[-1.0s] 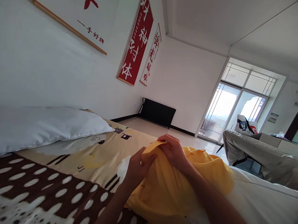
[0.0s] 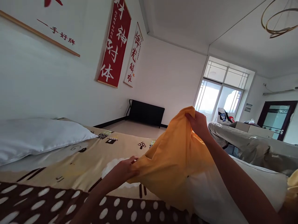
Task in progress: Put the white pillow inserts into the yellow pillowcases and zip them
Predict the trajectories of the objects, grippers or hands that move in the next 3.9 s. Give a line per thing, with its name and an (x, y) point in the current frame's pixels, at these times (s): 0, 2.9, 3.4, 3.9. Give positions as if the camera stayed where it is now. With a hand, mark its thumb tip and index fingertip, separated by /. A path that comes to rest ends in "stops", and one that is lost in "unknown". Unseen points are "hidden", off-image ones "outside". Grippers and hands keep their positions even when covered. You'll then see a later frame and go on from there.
yellow pillowcase: (172, 162) (131, 200) (145, 183) (146, 185)
right hand: (187, 114)/(189, 120) (139, 144)/(140, 144) (141, 142)/(139, 143) (173, 164)/(167, 151)

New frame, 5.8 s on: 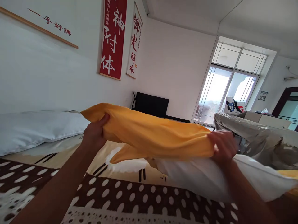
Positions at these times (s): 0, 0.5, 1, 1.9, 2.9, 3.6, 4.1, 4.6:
yellow pillowcase: (149, 136) (143, 138) (127, 147) (126, 149) (123, 157) (126, 151) (114, 157) (124, 163)
white pillow insert: (214, 177) (203, 182) (187, 169) (187, 165) (187, 162) (182, 158) (196, 160) (189, 188)
right hand: (209, 141)/(206, 138) (201, 143)/(199, 137) (178, 136)/(174, 135) (172, 144)/(168, 145) (166, 148)/(163, 148) (163, 155)/(159, 150) (159, 135)/(158, 137) (165, 149)/(162, 148)

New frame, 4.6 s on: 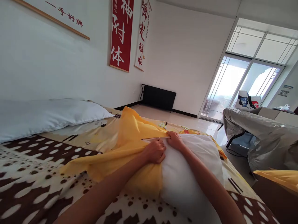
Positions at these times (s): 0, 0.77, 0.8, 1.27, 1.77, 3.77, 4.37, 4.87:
yellow pillowcase: (130, 146) (131, 157) (131, 157) (148, 143) (143, 149) (156, 159) (153, 160) (140, 161)
white pillow insert: (189, 174) (189, 173) (189, 173) (199, 171) (191, 179) (197, 163) stops
left hand: (164, 153)/(162, 152) (142, 187)/(143, 188) (142, 186)/(143, 187) (143, 165)/(145, 170) (154, 175)/(147, 183) (151, 133)/(150, 133) (146, 137)/(140, 141) (131, 133)/(130, 134)
right hand: (168, 138)/(165, 137) (164, 147)/(163, 142) (165, 146)/(164, 143) (182, 128)/(179, 129) (176, 139)/(175, 138) (180, 153)/(179, 153) (177, 154)/(175, 154) (169, 161)/(171, 163)

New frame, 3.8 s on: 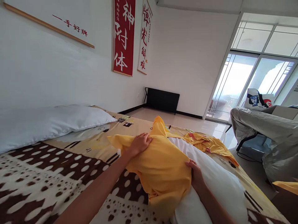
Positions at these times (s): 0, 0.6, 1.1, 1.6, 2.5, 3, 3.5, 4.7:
yellow pillowcase: (158, 167) (155, 167) (142, 169) (137, 158) (167, 110) (163, 144) (165, 143) (164, 141)
white pillow insert: (207, 184) (207, 184) (207, 184) (196, 178) (245, 161) (197, 186) (196, 186) (160, 171)
left hand: (152, 138)/(151, 138) (147, 142)/(141, 147) (131, 139)/(130, 139) (173, 171)/(172, 170) (182, 137)/(184, 137) (170, 178)/(170, 168) (178, 164)/(176, 158) (135, 147)/(137, 150)
right hand: (184, 162)/(183, 162) (180, 163)/(178, 163) (171, 173)/(173, 174) (180, 151)/(178, 147) (181, 121)/(175, 113) (181, 155)/(177, 145) (210, 152)/(211, 157) (198, 154)/(194, 155)

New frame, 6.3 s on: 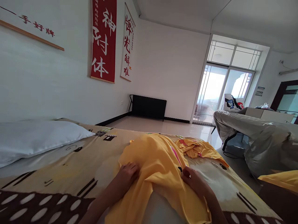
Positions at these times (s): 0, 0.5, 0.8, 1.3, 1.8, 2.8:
yellow pillowcase: (156, 171) (154, 171) (153, 169) (150, 169) stops
left hand: (138, 172)/(138, 177) (118, 155)/(120, 157) (122, 159)/(121, 164) (126, 169)/(127, 170) (134, 178)/(134, 186) (130, 177)/(125, 191)
right hand: (182, 175)/(183, 179) (189, 167)/(190, 170) (186, 164)/(187, 169) (176, 173)/(173, 172) (175, 182)/(175, 188) (176, 182)/(175, 184)

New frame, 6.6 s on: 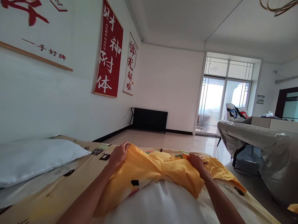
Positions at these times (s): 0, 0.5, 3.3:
yellow pillowcase: (156, 167) (154, 171) (154, 176)
white pillow insert: (156, 202) (156, 202) outside
left hand: (130, 144)/(130, 146) (116, 176)/(119, 182) outside
right hand: (188, 157)/(188, 159) (197, 169)/(191, 178) outside

